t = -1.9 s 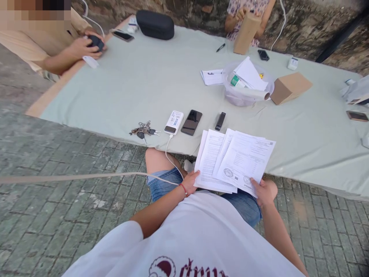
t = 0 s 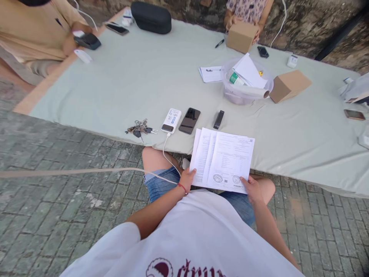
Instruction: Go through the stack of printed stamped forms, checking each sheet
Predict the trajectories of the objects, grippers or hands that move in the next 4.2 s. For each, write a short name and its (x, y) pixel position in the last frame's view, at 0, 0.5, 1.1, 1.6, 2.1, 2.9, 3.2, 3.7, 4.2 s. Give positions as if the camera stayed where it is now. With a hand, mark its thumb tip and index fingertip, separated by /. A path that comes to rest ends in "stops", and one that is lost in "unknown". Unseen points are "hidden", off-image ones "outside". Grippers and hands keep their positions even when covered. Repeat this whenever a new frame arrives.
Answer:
stack of printed stamped forms: (222, 160) (223, 160) (225, 160) (216, 159) (215, 160) (237, 141) (238, 141) (237, 148) (238, 147)
left hand: (199, 168)/(198, 167) (199, 167)/(200, 166) (200, 169)/(199, 167) (200, 168)/(201, 167) (204, 175)/(204, 173) (217, 147)/(216, 139) (216, 145)/(215, 136) (216, 151)/(217, 143) (217, 153)/(216, 145)
right hand: (240, 177)/(239, 174) (239, 177)/(237, 173) (249, 175)/(247, 171) (232, 172)/(232, 172) (229, 167)/(225, 168) (238, 153)/(239, 146) (236, 152)/(240, 140) (233, 153)/(236, 142) (231, 152)/(233, 142)

